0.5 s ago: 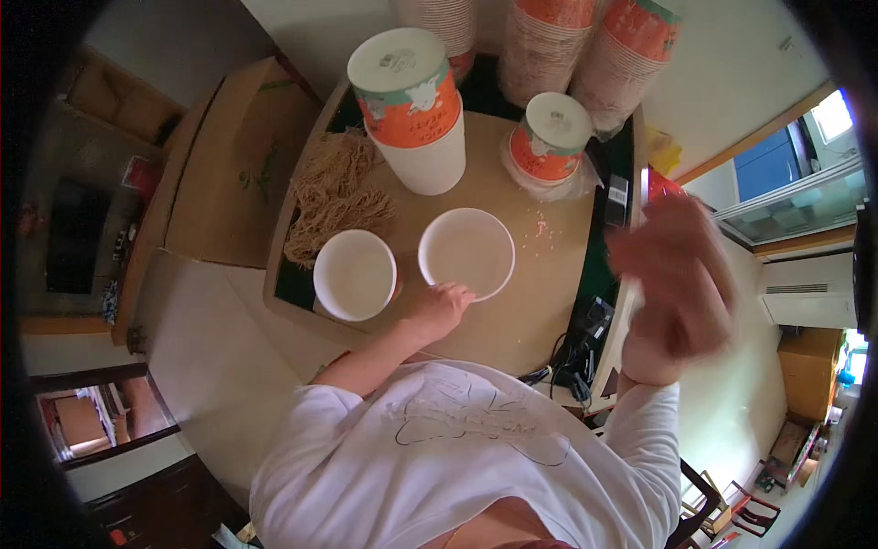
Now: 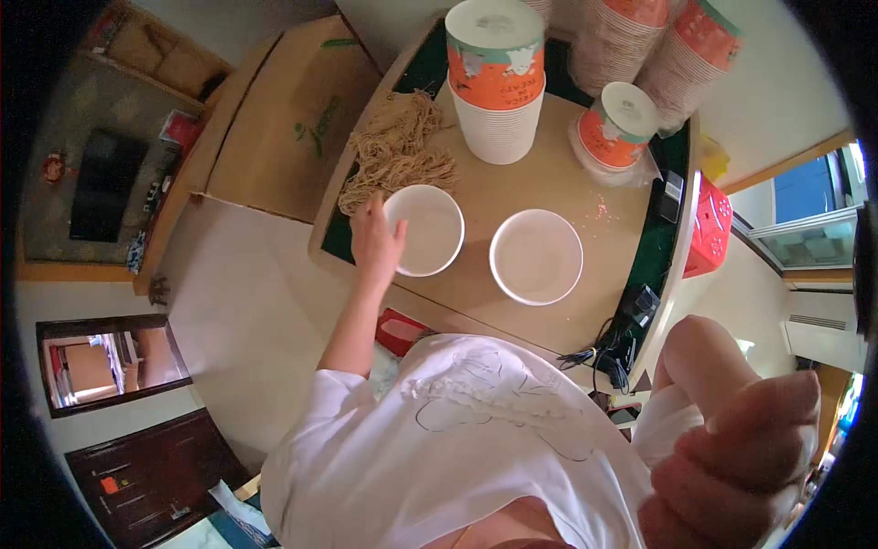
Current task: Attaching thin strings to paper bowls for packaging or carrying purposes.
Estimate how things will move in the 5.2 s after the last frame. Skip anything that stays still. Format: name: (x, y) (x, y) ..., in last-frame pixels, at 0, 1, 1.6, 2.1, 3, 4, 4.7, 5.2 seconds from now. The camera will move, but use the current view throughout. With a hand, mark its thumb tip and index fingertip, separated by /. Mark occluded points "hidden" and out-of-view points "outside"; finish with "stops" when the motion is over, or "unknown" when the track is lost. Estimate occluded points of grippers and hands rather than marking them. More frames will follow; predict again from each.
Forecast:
orange paper bowl with white inside: (423, 231) (461, 225) stops
thin tan string: hidden hidden (351, 148) (392, 169) (352, 172) (537, 345) (530, 337) (540, 319)
left hand: (403, 225)/(386, 204) (370, 184)/(371, 184) (334, 141)/(337, 146) (352, 146)/(357, 151) (311, 165)/(321, 166) (541, 337)/(552, 316) (501, 314)/(499, 311) (529, 315)/(529, 312)
right hand: outside outside/(615, 533) (667, 353)/(669, 323) (448, 191)/(440, 174) (400, 179)/(397, 176) (544, 322)/(545, 315) (568, 367)/(568, 361) (545, 332)/(553, 324)

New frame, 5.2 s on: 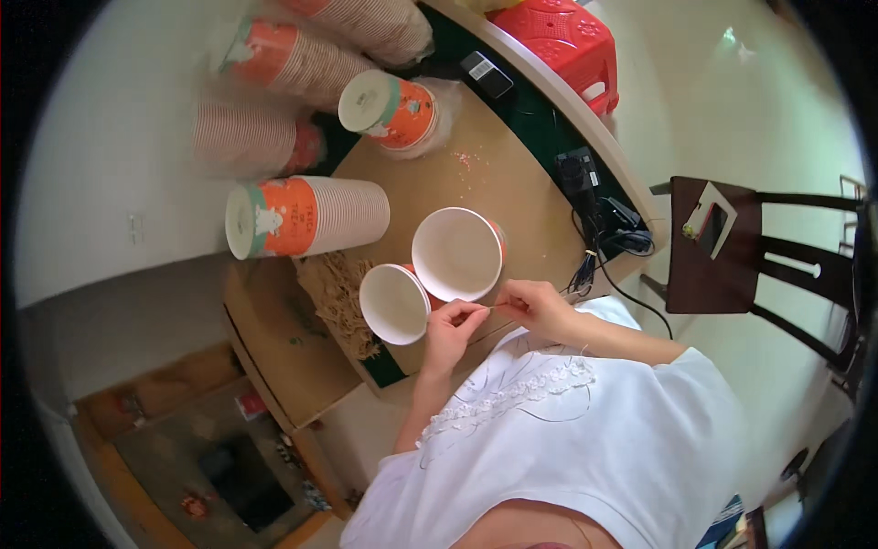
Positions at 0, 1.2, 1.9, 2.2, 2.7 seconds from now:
thin tan string: (491, 306) (509, 256) (488, 248) (488, 248) (501, 246)
left hand: (484, 311)/(484, 308) (494, 269)/(489, 254) (480, 266)/(476, 250) (484, 266)/(481, 250) (490, 252)/(493, 249)
right hand: (500, 313)/(498, 302) (515, 257)/(517, 255) (490, 248)/(493, 245) (493, 248)/(495, 246) (501, 248)/(503, 244)

